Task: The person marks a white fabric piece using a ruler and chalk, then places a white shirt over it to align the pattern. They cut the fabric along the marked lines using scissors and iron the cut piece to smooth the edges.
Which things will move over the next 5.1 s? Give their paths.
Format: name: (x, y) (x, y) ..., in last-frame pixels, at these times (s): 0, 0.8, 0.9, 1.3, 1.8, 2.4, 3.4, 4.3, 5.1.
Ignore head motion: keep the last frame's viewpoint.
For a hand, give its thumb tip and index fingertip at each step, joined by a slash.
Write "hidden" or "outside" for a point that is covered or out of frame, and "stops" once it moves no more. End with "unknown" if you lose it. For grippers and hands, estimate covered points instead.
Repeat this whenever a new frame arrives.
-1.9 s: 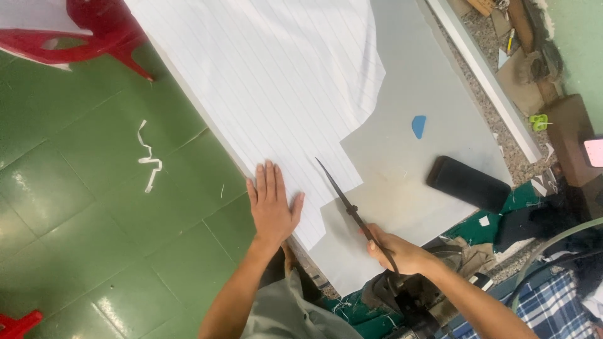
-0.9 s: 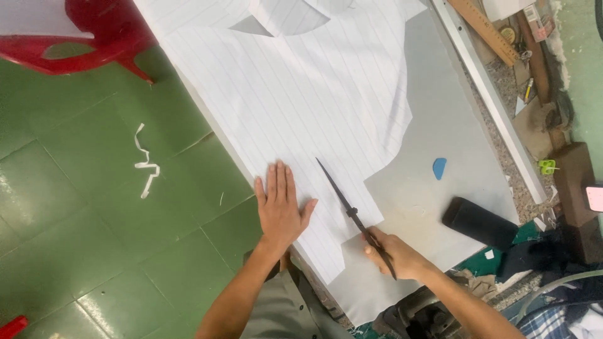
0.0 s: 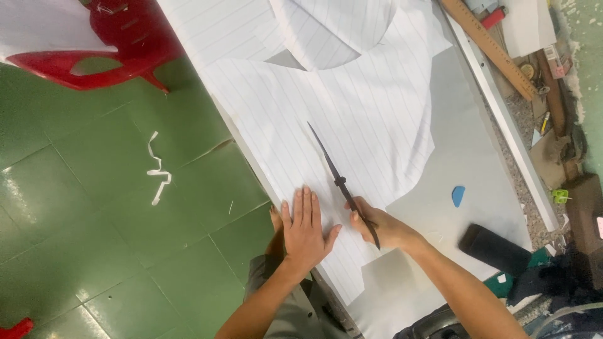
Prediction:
large black tailor's scissors: (342, 185) (321, 149) (315, 139) (334, 161) (470, 180) (490, 206) (506, 124) (491, 129) (334, 271)
large white pinstriped fabric piece: (367, 113) (367, 113) (367, 113) (367, 113) (367, 113) (367, 113) (369, 92) (362, 81) (362, 81)
long white fabric strip: (287, 174) (287, 174) (287, 174) (287, 174) (293, 190) outside outside stops
left hand: (340, 226)/(315, 194) (340, 224)/(314, 193) (339, 224)/(314, 193) (340, 226)/(316, 196) (316, 188)/(308, 184) (516, 57)/(534, 25) (330, 127)/(339, 117) (340, 160)/(357, 127) (346, 159)/(363, 125)
right hand: (349, 209)/(347, 218) (324, 167)/(330, 185) (319, 157)/(325, 176) (331, 190)/(333, 186) (447, 196)/(424, 192) (461, 205)/(429, 209) (417, 169)/(425, 158) (468, 154)/(486, 142) (310, 283)/(285, 275)

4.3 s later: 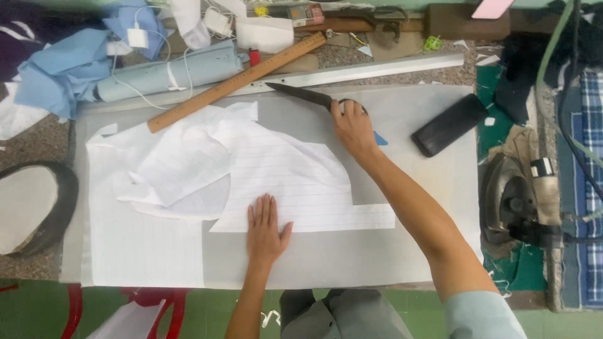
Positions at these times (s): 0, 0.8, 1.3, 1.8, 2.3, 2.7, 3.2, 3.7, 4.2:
large black tailor's scissors: (325, 102) (361, 290) (356, 270) (380, 206) (314, 108) stops
large white pinstriped fabric piece: (254, 174) (254, 174) (254, 174) (254, 174) (254, 174) (254, 174) (250, 191) (439, 238) (371, 204)
left hand: (292, 223)/(274, 198) (290, 223)/(271, 199) (290, 222)/(271, 198) (292, 223)/(271, 198) (284, 216)/(266, 200) (276, 219)/(267, 205) (251, 209)/(233, 189) (411, 224)/(416, 207) (260, 275)/(260, 263)
right hand: (342, 117)/(338, 102) (362, 312)/(352, 320) (355, 287)/(344, 299) (373, 244)/(384, 222) (329, 131)/(324, 111) (296, 200)/(292, 186) (385, 238)/(384, 234) (533, 148)/(529, 130) (282, 242)/(274, 234)

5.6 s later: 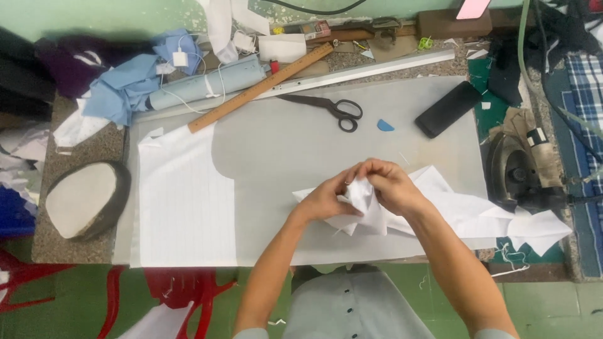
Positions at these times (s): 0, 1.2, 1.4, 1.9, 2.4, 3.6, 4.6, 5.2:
large white pinstriped fabric piece: (415, 205) (197, 333) (159, 319) (240, 188) (296, 260) (295, 199) (302, 220) (305, 203)
left hand: (360, 219)/(361, 172) outside outside (164, 219)/(157, 192) (196, 234)/(199, 233) (269, 250)/(272, 246) (275, 172)/(271, 172) (269, 140)/(263, 133)
right hand: (360, 181)/(352, 178) (279, 252)/(256, 242) (257, 254)/(256, 250) (286, 214)/(306, 195) (369, 230)/(373, 232) (371, 260)/(377, 231) (346, 172)/(356, 155) (348, 158)/(357, 141)

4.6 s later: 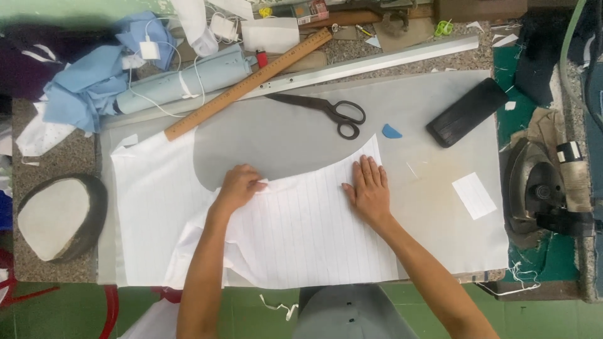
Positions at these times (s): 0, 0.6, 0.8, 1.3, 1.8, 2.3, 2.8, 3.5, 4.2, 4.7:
large white pinstriped fabric piece: (297, 231) (299, 213) (287, 211) stops
small white fabric rectangle: (474, 196) (474, 196) (474, 196) (474, 196) (474, 196) (513, 284) hidden hidden hidden hidden
metal steam iron: (545, 188) (545, 188) (545, 188) (545, 188) (545, 188) (538, 185) (492, 230) (291, 198) (280, 159) (323, 225)
left hand: (265, 185)/(261, 183) (256, 149)/(249, 141) (307, 208)/(295, 184) (308, 245)/(295, 219) (456, 237)/(455, 219) (508, 291)/(503, 283) (354, 239)/(337, 216) (295, 225)/(267, 208) (291, 223)/(266, 205) (296, 223)/(273, 203)
right hand: (344, 184)/(355, 164) (347, 169)/(357, 148) (344, 206)/(355, 181) (343, 244)/(347, 222) (536, 218)/(592, 209) (546, 169)/(560, 162) (493, 236)/(504, 208) (263, 199)/(284, 190) (253, 159)/(269, 146) (301, 213)/(319, 213)

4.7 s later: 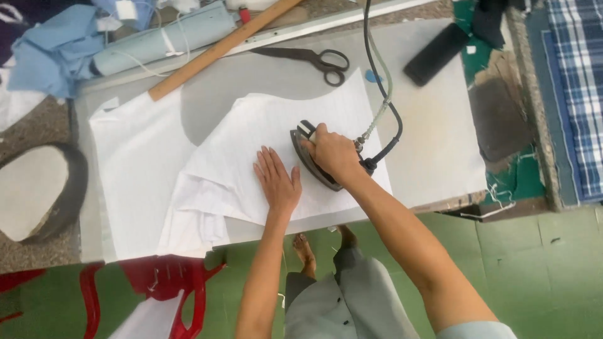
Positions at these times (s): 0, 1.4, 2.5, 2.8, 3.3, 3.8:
large black tailor's scissors: (310, 57) (306, 58) (308, 42) stops
metal steam iron: (325, 157) (369, 138) (356, 94) (358, 93) (384, 164) (388, 181)
left hand: (296, 167)/(272, 150) (317, 70)/(313, 49) (326, 123)/(308, 101) (327, 121)/(305, 103) (346, 165)/(325, 143) (349, 177)/(328, 152)
right hand: (304, 145)/(321, 145) (349, 124)/(362, 125) (335, 81)/(350, 80) (340, 71)/(355, 76) (372, 142)/(385, 151) (376, 157)/(391, 167)

